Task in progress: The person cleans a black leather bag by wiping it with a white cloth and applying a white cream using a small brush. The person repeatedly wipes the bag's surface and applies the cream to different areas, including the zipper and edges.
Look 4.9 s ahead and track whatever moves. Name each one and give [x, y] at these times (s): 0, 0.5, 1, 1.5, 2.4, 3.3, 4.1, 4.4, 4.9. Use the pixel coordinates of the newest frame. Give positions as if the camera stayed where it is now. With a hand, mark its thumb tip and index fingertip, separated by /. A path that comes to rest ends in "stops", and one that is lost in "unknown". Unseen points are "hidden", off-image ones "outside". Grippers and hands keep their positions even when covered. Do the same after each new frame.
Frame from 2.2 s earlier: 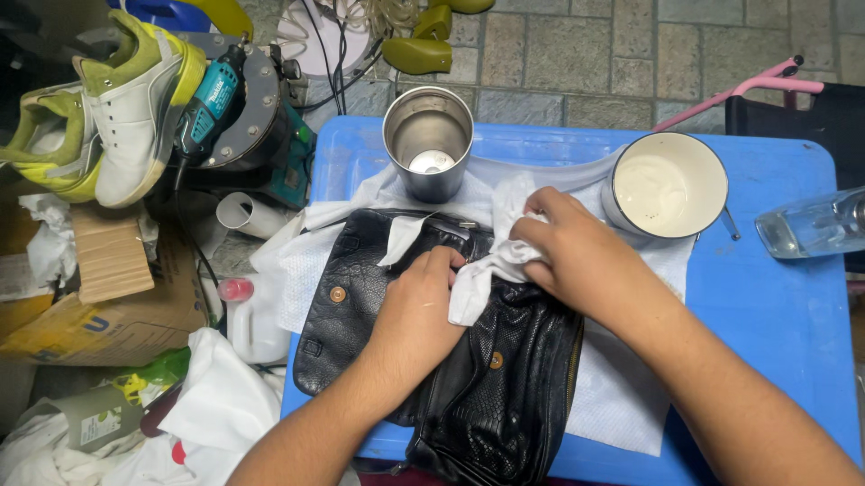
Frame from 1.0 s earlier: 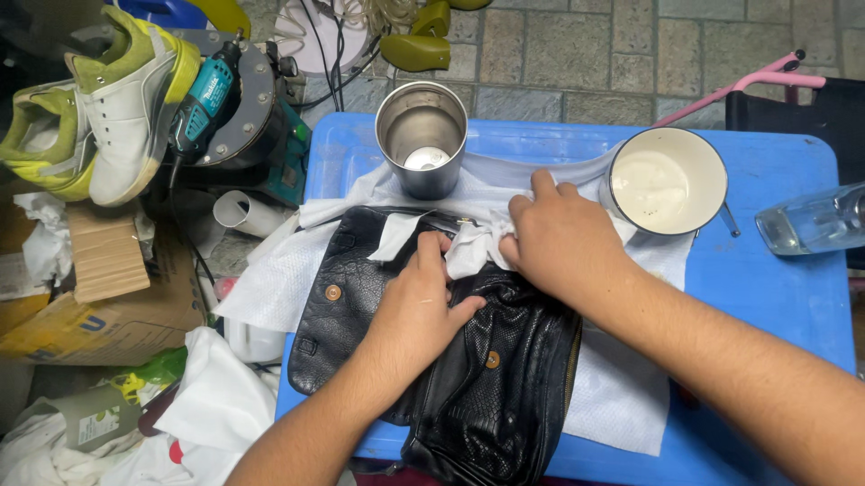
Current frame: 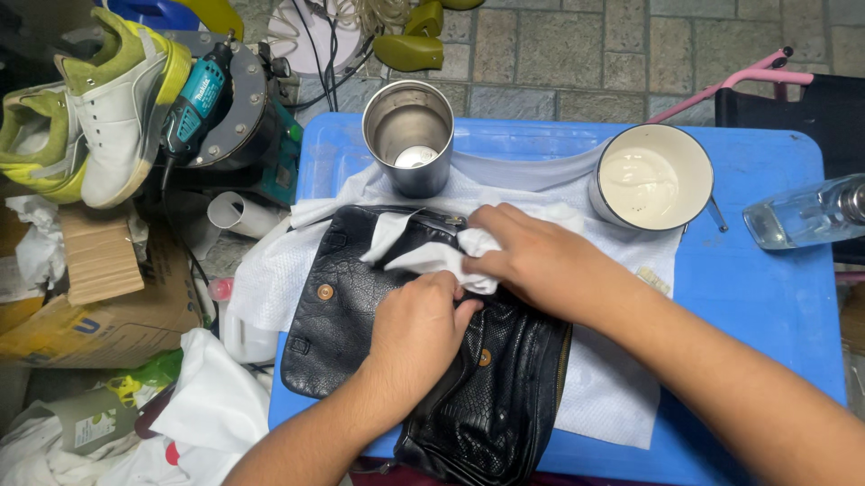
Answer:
black leather bag: [435, 348] [436, 348] [437, 350] [437, 350] [428, 335] [413, 368] [433, 387] [442, 380] [448, 364]
white wiping cloth: [453, 259] [521, 258] [457, 256] [532, 237] [601, 338] [591, 375] [561, 468] [563, 484] [651, 442]
left hand: [478, 307]/[451, 297] [478, 308]/[451, 304] [475, 309]/[449, 304] [475, 310]/[447, 306] [494, 387]/[434, 325] [393, 385]/[388, 362] [397, 395]/[389, 362] [447, 387]/[440, 364] [472, 363]/[436, 288]
right hand: [498, 279]/[469, 267] [591, 293]/[557, 273] [502, 261]/[465, 243] [561, 289]/[549, 250] [594, 379]/[604, 307] [612, 401]/[601, 375] [550, 454]/[534, 431] [559, 475]/[545, 453] [636, 406]/[629, 394]

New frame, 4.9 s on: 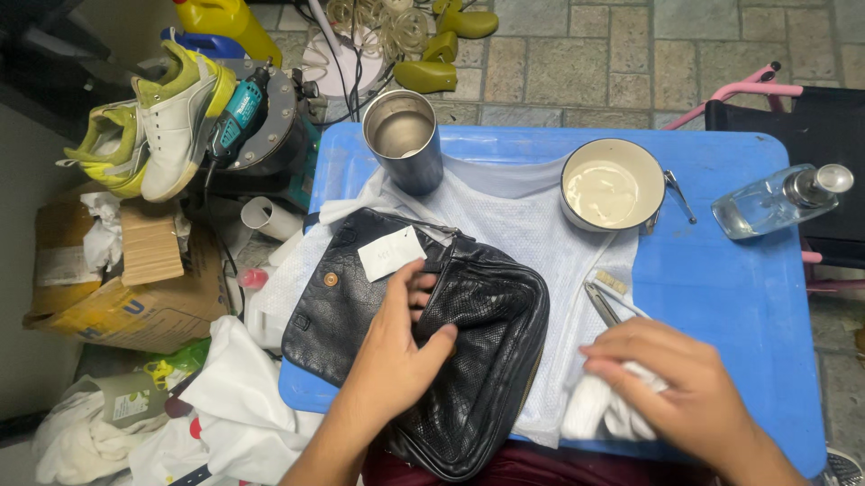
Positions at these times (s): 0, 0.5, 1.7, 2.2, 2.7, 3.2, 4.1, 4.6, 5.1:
black leather bag: [432, 331] [422, 348] [422, 347] [422, 344] [427, 343] [413, 325] stops
white wiping cloth: [611, 402] [478, 276] [516, 290] [543, 310] [571, 314] [561, 306] [550, 327] [545, 222] [522, 285]
left hand: [454, 330]/[424, 265] [472, 297]/[453, 252] [472, 307]/[466, 264] [468, 306]/[468, 249] [463, 293]/[471, 257] [504, 315]/[516, 295] [475, 321]/[479, 312] [471, 326]/[470, 321] [472, 321]/[480, 314]
right hand: [598, 369]/[593, 361] [481, 285]/[479, 263] [535, 314]/[527, 283] [536, 297]/[514, 269] [563, 271]/[562, 257] [560, 262]/[541, 240] [544, 305]/[530, 289] [522, 226]/[554, 194] [546, 328]/[525, 290]

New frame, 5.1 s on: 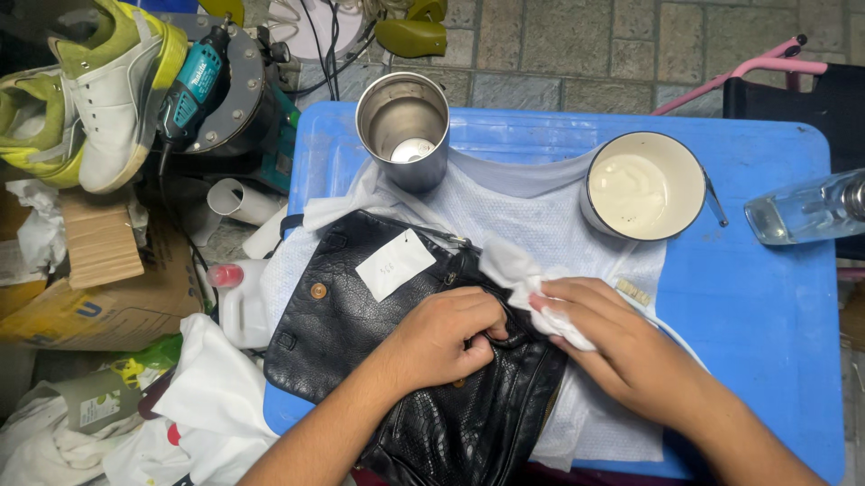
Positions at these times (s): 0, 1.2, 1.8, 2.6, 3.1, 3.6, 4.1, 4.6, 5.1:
black leather bag: [419, 348] [420, 368] [421, 370] [427, 369] [431, 371] [434, 356] [434, 346] [432, 331] [448, 335]
white wiping cloth: [538, 297] [576, 392] [532, 372] [563, 401] [578, 415] [590, 412] [585, 411] [590, 397] [610, 392]
left hand: [482, 339]/[492, 333] [498, 328]/[504, 314] [476, 299]/[500, 293] [483, 329]/[463, 328] [493, 392]/[522, 276] [461, 430]/[482, 297] [502, 372]/[527, 268] [468, 352]/[483, 328] [476, 415]/[479, 405]
right hand: [566, 348]/[542, 304] [576, 442]/[563, 390] [549, 448]/[535, 408] [540, 361]/[567, 306] [564, 395]/[558, 315] [577, 385]/[550, 319] [562, 384]/[562, 296] [572, 368]/[549, 327] [604, 373]/[543, 301]

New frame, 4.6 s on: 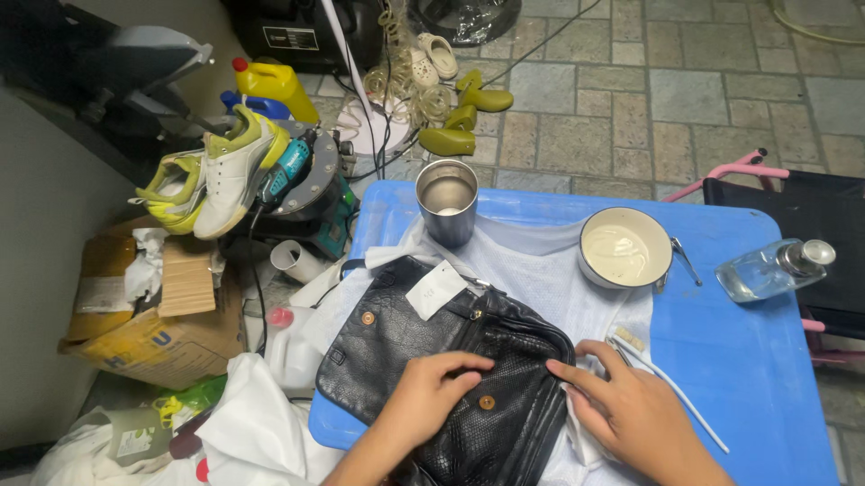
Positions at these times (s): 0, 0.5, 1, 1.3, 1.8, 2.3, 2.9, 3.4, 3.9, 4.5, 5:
black leather bag: [449, 362] [461, 377] [458, 327] [445, 334] [503, 369] [510, 360] [500, 353] [485, 362] [489, 361] [484, 358] [471, 346]
white wiping cloth: [584, 425] [602, 424] [564, 403] [551, 425] [587, 423] [617, 421] [637, 453] [615, 483] outside stops
white mesh shirt used as a mat: [547, 290] [547, 290] [547, 290] [547, 290] [547, 290] [547, 290] [547, 290] [574, 305] [579, 302] [573, 308] [567, 299]
left hand: [479, 382]/[492, 362] [484, 467]/[487, 456] [388, 375]/[380, 322] [396, 241]/[418, 226] [505, 280]/[496, 283] [425, 313]/[424, 310] [464, 458]/[451, 411] [314, 422]/[308, 407] [375, 336]/[369, 316] [354, 418]/[347, 381] [346, 438]/[352, 419]
right hand: [568, 400]/[547, 361] [597, 410]/[542, 341] [556, 374]/[573, 289] [556, 401]/[545, 343] [608, 418]/[586, 397] [619, 403]/[584, 409] [619, 405]/[574, 406] [600, 415]/[578, 396] [589, 424]/[622, 438] outside/[509, 453] [491, 427]/[496, 408]

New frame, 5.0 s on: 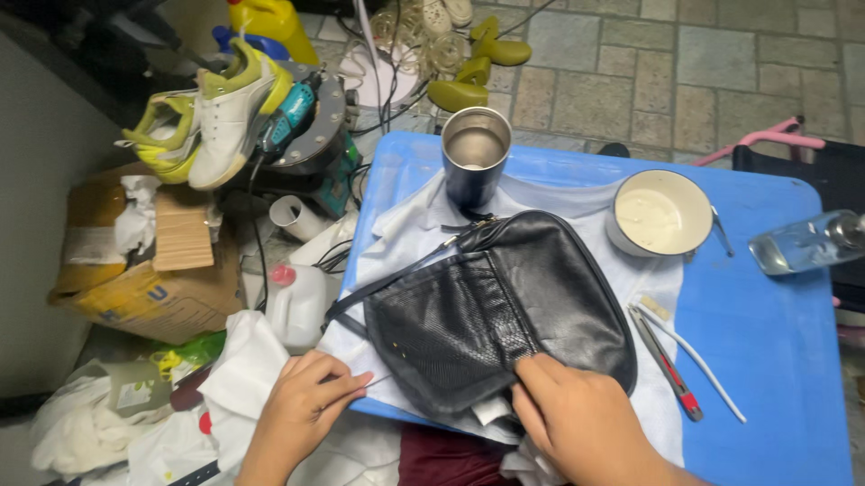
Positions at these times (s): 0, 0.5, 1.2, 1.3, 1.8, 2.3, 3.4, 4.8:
black leather bag: [497, 313] [506, 323] [503, 335] [509, 327] stops
white wiping cloth: [530, 466] [711, 364] [758, 349] [728, 360] [599, 329] [450, 208] [818, 305] [852, 276]
clear bottle with silver cap: [806, 244] [806, 244] [806, 244] [806, 244] [806, 244] [806, 244] outside outside
white mesh shirt used as a mat: [601, 270] [638, 280] stops
left hand: [360, 398]/[367, 379] [511, 410]/[519, 388] [637, 425]/[626, 372] [672, 438]/[674, 366] [584, 357]/[591, 314] [449, 229]/[434, 195] [777, 295]/[753, 255] [574, 343]/[573, 318]
right hand: [516, 398]/[522, 379] [762, 334]/[780, 334] [780, 355]/[784, 334] [762, 354]/[773, 333] [662, 393]/[665, 339] [684, 394]/[698, 376] [824, 267]/outside [789, 360]/[857, 336]

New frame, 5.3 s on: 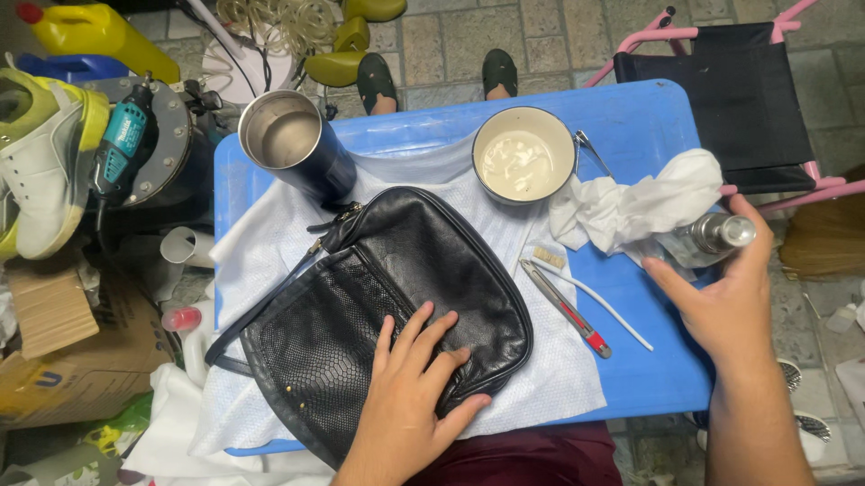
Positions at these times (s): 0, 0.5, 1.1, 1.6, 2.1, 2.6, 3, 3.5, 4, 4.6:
clear bottle with silver cap: [700, 240] [682, 243] stops
white toothbrush: [597, 296] [597, 296] [594, 253] [523, 163] [532, 216] [507, 367] [515, 358] [484, 404] [521, 349] [537, 336]
left hand: [487, 404]/[465, 355] [490, 379]/[487, 354] [465, 314]/[499, 287] [450, 309]/[479, 289] [537, 357]/[501, 319] [498, 306]/[487, 315] [508, 320]/[487, 315] [508, 313]/[487, 312] [510, 317]/[490, 308] [479, 282]/[484, 263]
right hand: [647, 265]/[733, 195] [664, 317]/[703, 316] [634, 280]/[644, 263] [570, 183]/[551, 157] [561, 247]/[553, 224] [537, 393]/[526, 368] [537, 397]/[530, 367] [523, 426]/[507, 397] [550, 377]/[544, 356] [558, 364]/[559, 349]

